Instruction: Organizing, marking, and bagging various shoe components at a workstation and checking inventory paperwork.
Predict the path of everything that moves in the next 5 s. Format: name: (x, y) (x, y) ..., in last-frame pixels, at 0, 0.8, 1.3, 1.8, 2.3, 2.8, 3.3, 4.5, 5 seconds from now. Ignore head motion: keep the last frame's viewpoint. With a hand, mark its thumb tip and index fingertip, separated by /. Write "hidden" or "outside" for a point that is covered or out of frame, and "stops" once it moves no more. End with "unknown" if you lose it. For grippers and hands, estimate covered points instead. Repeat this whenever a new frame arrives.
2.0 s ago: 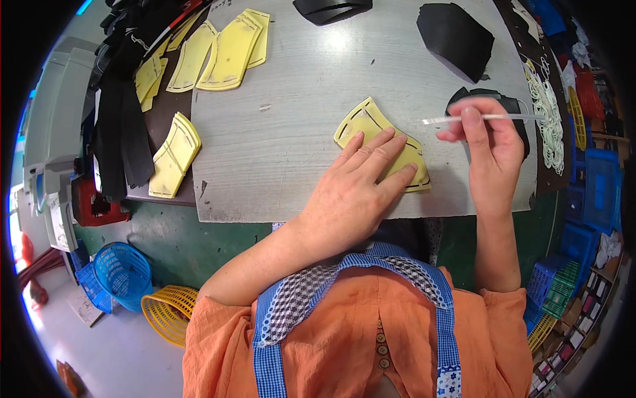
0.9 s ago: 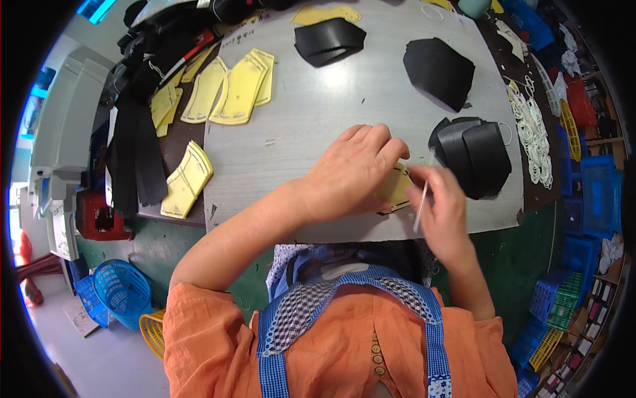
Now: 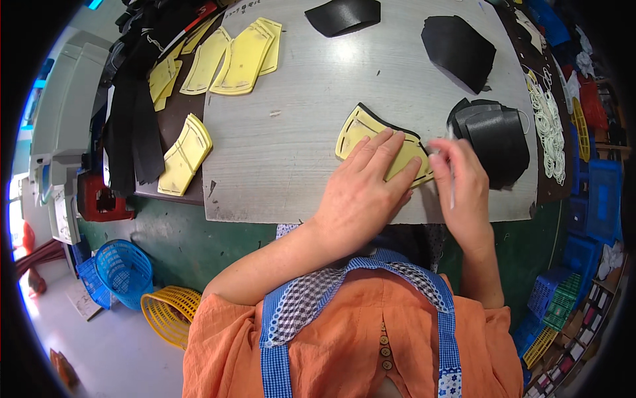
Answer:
silver marking pen: (451, 169) (449, 126) (449, 174) (481, 191) (485, 125) (432, 113) (442, 158) (468, 153) (503, 176)
yellow slotted template: (383, 142) (386, 143) (411, 149) (415, 148) (384, 143) (386, 141) (401, 161) (450, 113) (448, 134)
stack of black leather pieces: (459, 51) (459, 51) (459, 51) (459, 51) (459, 51) (459, 51) (459, 51) (459, 51) (357, 38)
black leather piece: (388, 121) (403, 157) (411, 178) hidden hidden hidden hidden hidden hidden
black leather piece: (343, 16) (343, 16) (343, 16) (374, 141) hidden hidden hidden hidden hidden
left hand: (404, 194)/(418, 163) (400, 185)/(412, 164) (405, 155)/(420, 104) (363, 204)/(381, 162) (396, 189)/(411, 165) (392, 186)/(407, 172) (387, 174)/(415, 137) (459, 155)/(476, 96) (350, 125)/(352, 69)
right hand: (429, 158)/(435, 143) (436, 127)/(434, 130) (433, 163)/(438, 152) (462, 175)/(463, 167) (454, 114)/(440, 113) (406, 123)/(407, 130) (428, 161)/(436, 147) (452, 145)/(451, 141) (478, 156)/(476, 154)

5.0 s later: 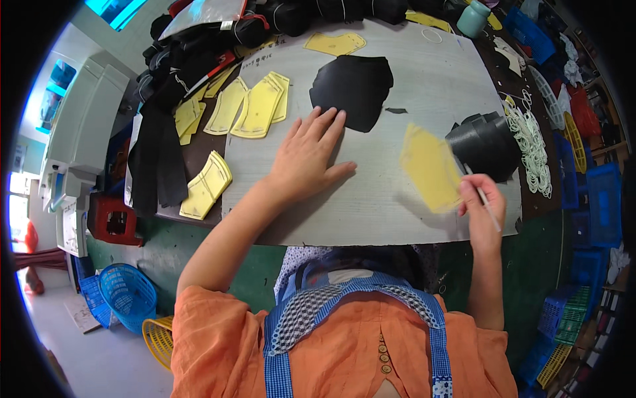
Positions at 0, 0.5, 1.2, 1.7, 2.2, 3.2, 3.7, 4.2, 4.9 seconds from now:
silver marking pen: (483, 198) (431, 198) (362, 126) (431, 202) (472, 171) (343, 152) (427, 176) (425, 194) (473, 199)
yellow slotted template: (431, 168) (372, 181) (369, 176) (369, 180) (424, 142) (350, 180) (361, 182) (363, 180) (415, 165)
black leather piece: hidden (339, 171) hidden hidden (428, 130) (443, 136) stops
left hand: (348, 166)/(348, 118) (391, 232)/(400, 201) (390, 227)/(399, 206) (382, 219)/(392, 200) (347, 163)/(343, 110) (378, 230)/(385, 209) (372, 226)/(381, 206) (372, 220)/(381, 203) (351, 241)/(360, 198)
right hand: (458, 184)/(457, 183) (408, 191)/(410, 185) (351, 140)/(353, 140) (409, 201)/(408, 204) (456, 149)/(461, 151) (334, 158)/(337, 157) (391, 177)/(394, 181) (403, 197)/(403, 198) (450, 182)/(449, 181)

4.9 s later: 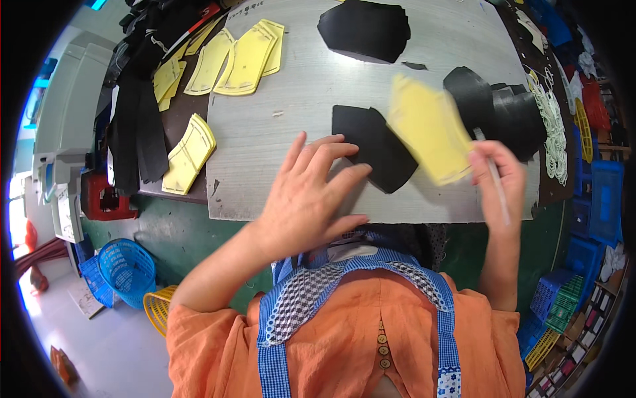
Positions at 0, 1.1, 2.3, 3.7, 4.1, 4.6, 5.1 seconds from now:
silver marking pen: (494, 177) (438, 126) (525, 154) (450, 169) (433, 172) (475, 191) (453, 119)
yellow slotted template: (430, 129) (370, 140) (485, 96) (374, 147) (394, 158) (403, 151) (375, 149)
black leather piece: (376, 146) hidden (466, 106) (466, 106) (466, 106) hidden hidden
black leather piece: hidden hidden (370, 84) hidden hidden (467, 98) (467, 98)
left hand: (354, 214)/(366, 165) (386, 191)/(396, 171) (351, 147)/(352, 94) (387, 200)/(401, 178) (388, 161)/(400, 108) (368, 211)/(381, 168) (393, 208)/(401, 179)
right hand: (470, 154)/(467, 152) (411, 138)/(412, 143) (509, 126)/(508, 126) (426, 162)/(428, 167) (419, 155)/(426, 146) (444, 166)/(444, 158) (409, 117)/(403, 118)

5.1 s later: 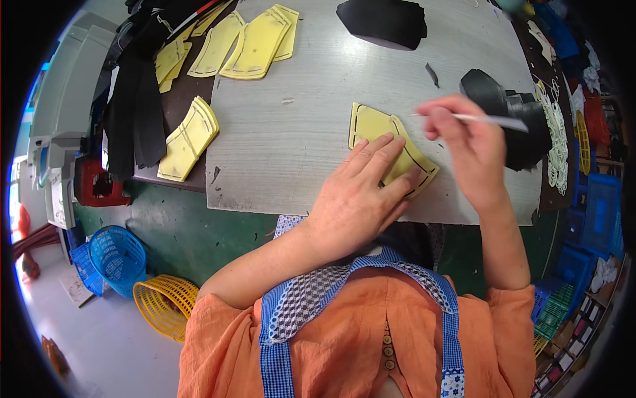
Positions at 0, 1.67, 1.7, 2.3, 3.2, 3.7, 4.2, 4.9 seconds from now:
silver marking pen: (475, 118) (537, 145) (534, 159) (461, 165) (453, 187) (516, 155) (458, 183) (401, 74)
yellow slotted template: (391, 141) (499, 105) (502, 105) (390, 145) (389, 137) (475, 97) (397, 142) (391, 140)
black leather piece: hidden (390, 53) (392, 72) hidden hidden hidden (485, 103) (485, 103)
left hand: (404, 202)/(416, 174) (368, 114)/(375, 58) (363, 129)/(372, 73) (399, 208)/(414, 178) (393, 198)/(409, 176) (390, 81)/(390, 27) (406, 206)/(423, 172) (406, 198)/(414, 176)
right hand: (432, 111)/(423, 112) (519, 131)/(518, 129) (525, 134)/(522, 131) (443, 152)/(445, 142) (422, 183)/(424, 184) (501, 130)/(503, 130) (437, 166)/(437, 159) (388, 77)/(388, 87)

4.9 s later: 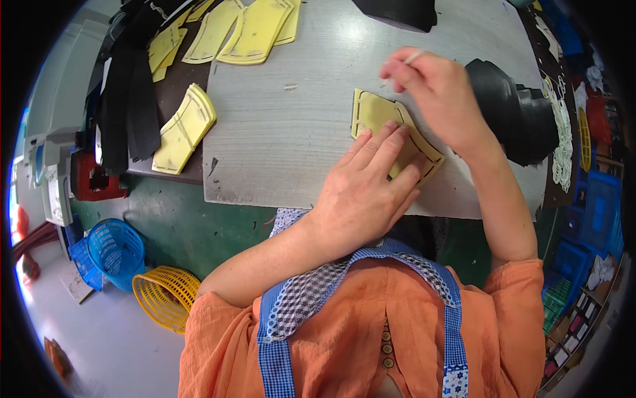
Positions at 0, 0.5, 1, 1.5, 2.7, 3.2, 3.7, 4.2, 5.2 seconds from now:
silver marking pen: (405, 64) (473, 156) (542, 156) (451, 176) hidden (546, 164) (470, 154) (411, 60) (529, 132)
yellow slotted template: (395, 131) (391, 127) (509, 97) (393, 132) (403, 145) (506, 102) (399, 125) (401, 124) (496, 88)
black leather piece: hidden hidden (404, 27) (406, 103) hidden (490, 94) (490, 94) (490, 94) hidden
black leather piece: hidden hidden hidden hidden hidden (420, 67) (419, 106) (442, 98) (487, 86)
left hand: (409, 192)/(417, 170) (402, 171)/(420, 148) (375, 98)/(383, 37) (405, 195)/(421, 161) (403, 171)/(424, 139) (373, 142)/(389, 82) (416, 188)/(429, 154) (412, 182)/(424, 160) (381, 77)/(385, 18)
right hand: (393, 66)/(392, 77) (446, 156)/(442, 161) (537, 127)/(537, 128) (435, 156)/(441, 149) (450, 143)/(455, 145) (537, 138)/(532, 137) (450, 139)/(457, 130) (397, 62)/(397, 70) (521, 115)/(528, 112)

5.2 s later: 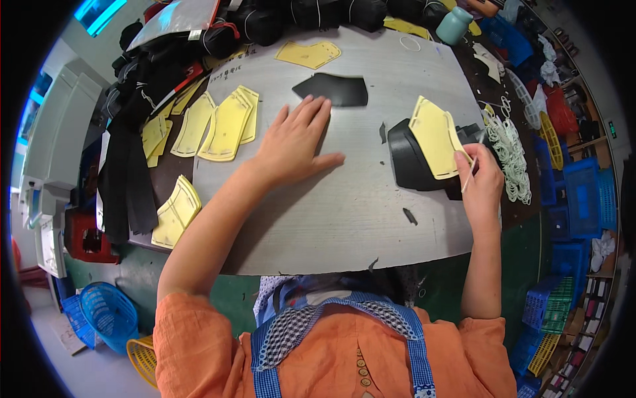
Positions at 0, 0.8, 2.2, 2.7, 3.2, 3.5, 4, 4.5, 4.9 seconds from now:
silver marking pen: (471, 167) (409, 168) (449, 155) (482, 170) (465, 175) (507, 177) (460, 166) (435, 144) (425, 191)
yellow slotted template: (436, 137) (345, 193) (294, 96) stops
fanned stack of black leather pieces: (432, 161) (432, 161) (449, 160) (452, 163) (436, 178) (483, 141) (434, 177) (415, 140) (396, 156)
stack of black leather pieces: (332, 90) hidden (347, 224) hidden hidden hidden hidden hidden hidden
left hand: (331, 155)/(329, 104) (364, 243)/(368, 215) (315, 212)/(342, 199) (374, 160)/(419, 138) (351, 190)/(373, 169) (340, 167)/(347, 137) (350, 164)/(347, 129) (384, 159)/(371, 128) (367, 176)/(354, 114)
right hand: (460, 154)/(466, 150) (389, 157)/(385, 157) (435, 148)/(445, 132) (452, 179)/(483, 143) (436, 193)/(457, 152) (480, 165)/(498, 139) (438, 188)/(440, 156) (406, 167)/(426, 129) (392, 205)/(409, 157)

